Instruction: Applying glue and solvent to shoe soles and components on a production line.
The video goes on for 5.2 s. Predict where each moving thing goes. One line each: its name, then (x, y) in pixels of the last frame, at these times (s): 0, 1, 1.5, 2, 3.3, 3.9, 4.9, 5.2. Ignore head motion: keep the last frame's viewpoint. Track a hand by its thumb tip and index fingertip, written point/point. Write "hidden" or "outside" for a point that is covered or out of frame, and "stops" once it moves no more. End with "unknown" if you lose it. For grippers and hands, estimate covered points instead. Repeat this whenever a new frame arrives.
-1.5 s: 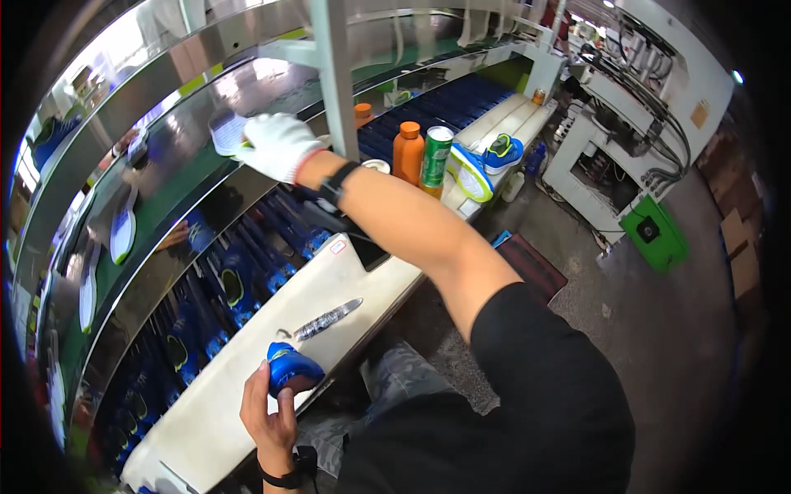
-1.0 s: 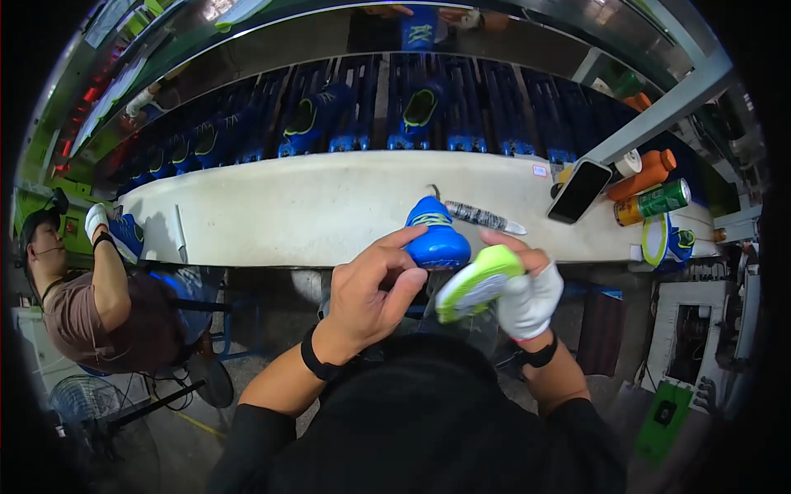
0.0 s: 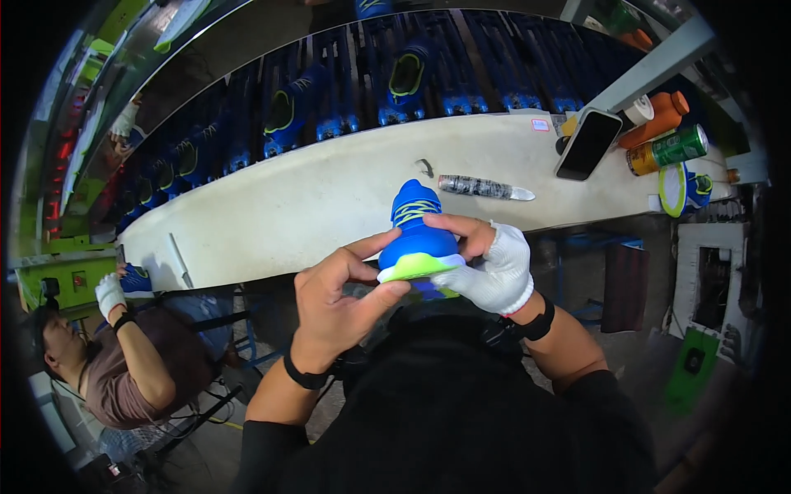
blue shoe upper: (417, 226) (372, 245) (446, 242) (444, 252) (385, 203) (377, 261) (483, 229) (558, 143)
white and lime sole: (421, 268) (378, 278) (462, 280) (462, 298) (411, 189) (400, 297) (475, 263) (544, 219)
blue shoe upper: (408, 74) (408, 74) (408, 74) (408, 74) (408, 74) (408, 74) (436, 60) (422, 76)
left hand: (405, 286)/(367, 275) (368, 297)/(347, 239) (445, 286)/(424, 262) (445, 300)/(426, 284) (389, 222)/(362, 163) (368, 338)/(366, 234) (433, 76)/(417, 64) (362, 95)/(361, 87)
right hand: (428, 281)/(459, 262) (409, 275)/(429, 257) (442, 327)/(467, 243) (451, 324)/(466, 270) (412, 164)/(390, 123) (419, 299)/(422, 234) (500, 272)/(550, 211) (605, 283)/(687, 190)

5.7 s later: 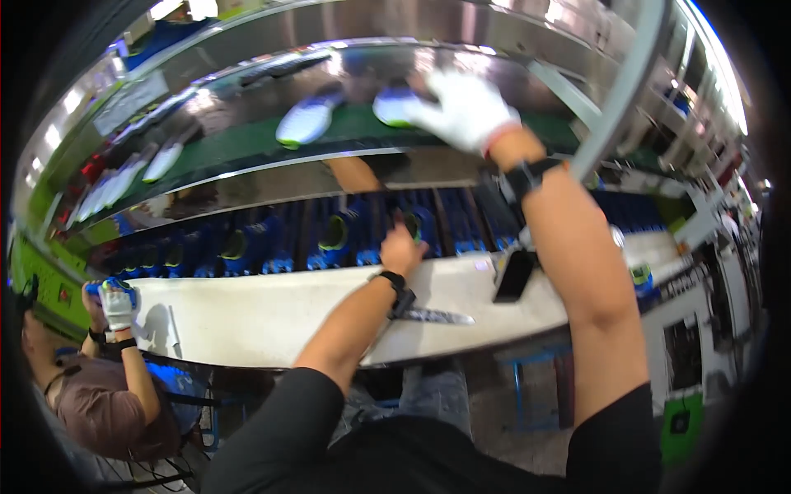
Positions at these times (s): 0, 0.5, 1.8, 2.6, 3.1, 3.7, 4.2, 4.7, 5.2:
blue shoe upper: (412, 225) (331, 324) (396, 344) (388, 346) (363, 347) (366, 356) (409, 355) (403, 365) (339, 347)
white and lime sole: (398, 106) (425, 109) (402, 374) (391, 376) (359, 379) (365, 385) (418, 383) (407, 397) (373, 345)
left hand: (433, 249)/(402, 218) (302, 319)/(301, 309) (392, 382)/(375, 369) (384, 384)/(356, 376) (364, 396)/(355, 331) (362, 395)/(354, 354) (414, 395)/(395, 379) (398, 402)/(390, 379) (350, 379)/(344, 321)
right hand: (417, 108)/(431, 82) (432, 141)/(440, 126) (409, 391)/(420, 373) (397, 387)/(423, 379) (362, 393)/(376, 377) (387, 386)/(401, 356) (402, 405)/(425, 357) (403, 410)/(415, 381) (368, 375)/(373, 304)

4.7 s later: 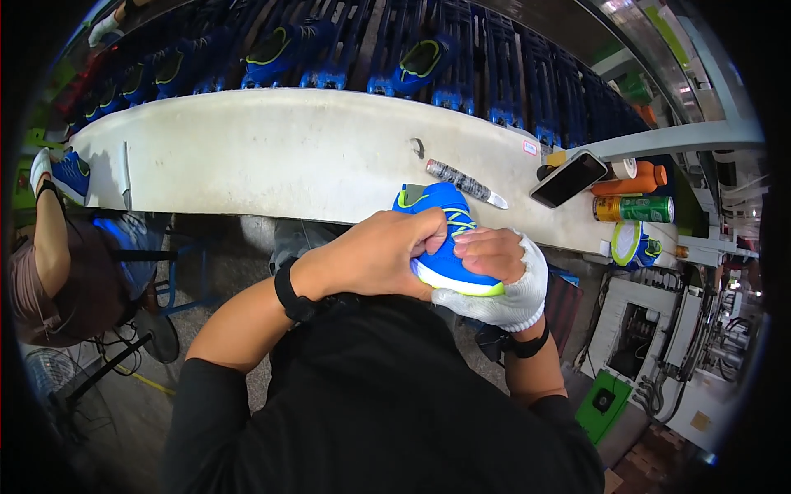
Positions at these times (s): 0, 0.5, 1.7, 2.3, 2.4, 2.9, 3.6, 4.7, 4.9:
blue shoe upper: (447, 235) (373, 197) (446, 216) (353, 209) (377, 205) (480, 232) hidden hidden hidden
white and lime sole: (455, 283) (422, 201) (468, 252) (346, 247) (372, 246) (467, 263) hidden hidden hidden
blue shoe upper: (424, 59) (424, 59) (424, 59) (424, 59) (424, 59) (441, 67) (281, 169) (357, 211) (359, 211)
white and lime sole: hidden hidden hidden hidden hidden hidden hidden (382, 287) (360, 262)
left hand: (425, 281)/(424, 249) (381, 247)/(393, 159) (396, 252)/(453, 185) (345, 280)/(331, 192) (375, 283)/(374, 176) (439, 88)/(418, 60) (255, 146)/(244, 124) (334, 253)/(322, 230) (350, 281)/(317, 255)
right hand: (437, 294)/(470, 263) (406, 243)/(427, 144) (439, 259)/(480, 185) (362, 251)/(387, 176) (383, 257)/(416, 177) (485, 291)/(533, 225) unknown

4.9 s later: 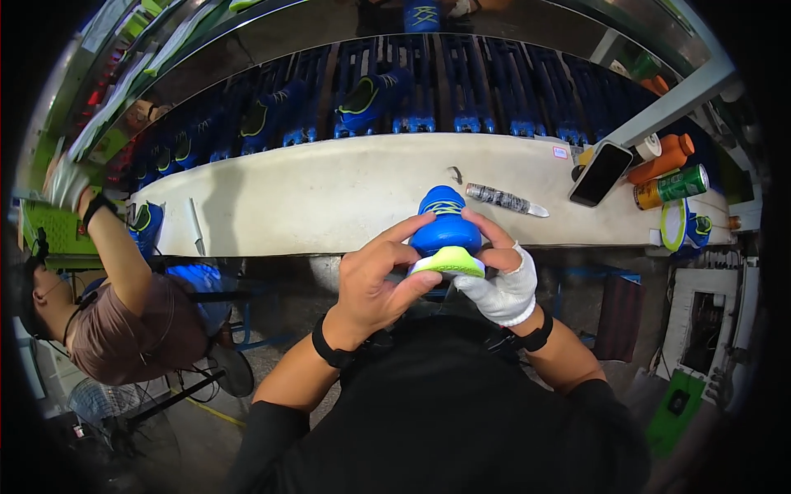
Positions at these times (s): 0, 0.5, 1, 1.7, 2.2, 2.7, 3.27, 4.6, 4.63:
blue shoe upper: (444, 222) (440, 227) (408, 233) (428, 251) (405, 253) (368, 247) (377, 256) (441, 263) (442, 263)
white and lime sole: (447, 264) (444, 266) (403, 273) (424, 306) (397, 304) (372, 284) (380, 290) (459, 315) (460, 316)
left hand: (443, 276)/(414, 260) (436, 273)/(406, 264) (401, 284)/(379, 230) (445, 327)/(446, 262) (383, 282)/(409, 273) (356, 297)/(337, 238) (360, 314)/(350, 238) (431, 320)/(410, 301) (432, 321)/(412, 298)
right hand: (451, 284)/(475, 261) (448, 278)/(474, 261) (413, 285)/(448, 271) (435, 316)/(450, 295) (399, 320)/(421, 290) (412, 294)/(425, 273) (415, 281)/(424, 247) (432, 339)/(442, 294) (433, 340)/(444, 297)

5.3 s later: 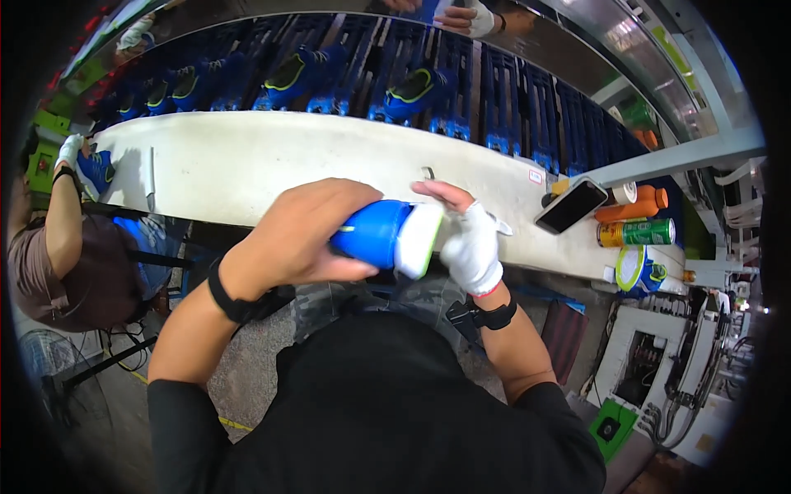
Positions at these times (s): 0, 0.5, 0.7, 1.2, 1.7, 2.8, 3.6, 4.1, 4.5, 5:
blue shoe upper: (371, 233) (368, 181) (396, 184) (438, 261) (375, 260) hidden hidden hidden hidden hidden
white and lime sole: (420, 240) (424, 178) (433, 180) (468, 266) (387, 291) hidden hidden hidden hidden hidden
blue shoe upper: (418, 91) (418, 91) (418, 91) (418, 91) (418, 91) (340, 160) (431, 183) (451, 200) (461, 206) (442, 202)
white and lime sole: hidden hidden hidden hidden hidden outside outside (478, 246) (449, 249) (421, 252)
left hand: (370, 258)/(380, 194) (367, 217)/(359, 155) (386, 216)/(381, 155) (399, 268)/(438, 224) (361, 331)/(385, 257) (295, 142)/(305, 151) (434, 193)/(445, 153) (429, 234)/(418, 213) (442, 258)/(419, 238) (420, 253)/(390, 239)
right hand: (433, 232)/(432, 186) (457, 160)/(439, 129) (432, 150)/(425, 132) (441, 300)/(458, 196) (404, 274)/(419, 227) unknown

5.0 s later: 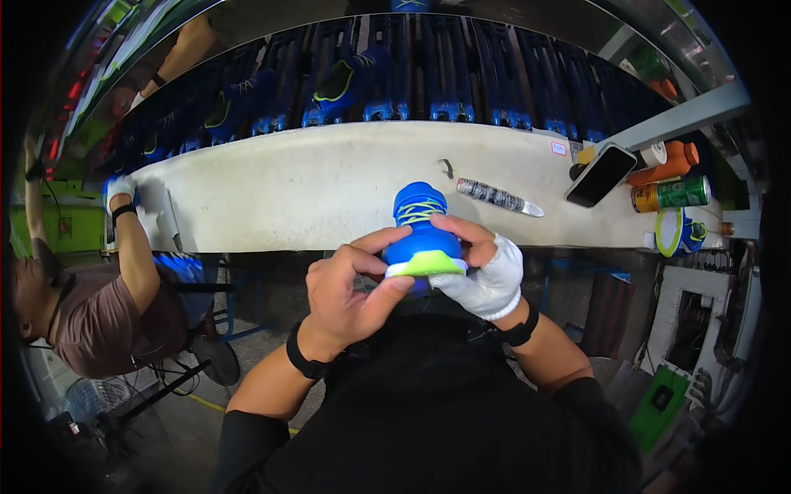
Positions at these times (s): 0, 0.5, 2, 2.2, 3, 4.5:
blue shoe upper: (421, 224) (378, 230) hidden hidden (456, 185) (507, 162)
white and lime sole: (426, 266) (369, 266) hidden hidden (474, 199) (536, 163)
left hand: (415, 276)/(379, 266) (383, 292)/(358, 208) (429, 209)/(421, 195) (369, 190)/(362, 182) (433, 207)/(433, 172) (508, 167)/(492, 125)
right hand: (428, 273)/(457, 258) (401, 280)/(417, 261) (438, 215)/(445, 188) (440, 205)/(449, 179) (521, 161)/(501, 162) (562, 119)/(536, 104)

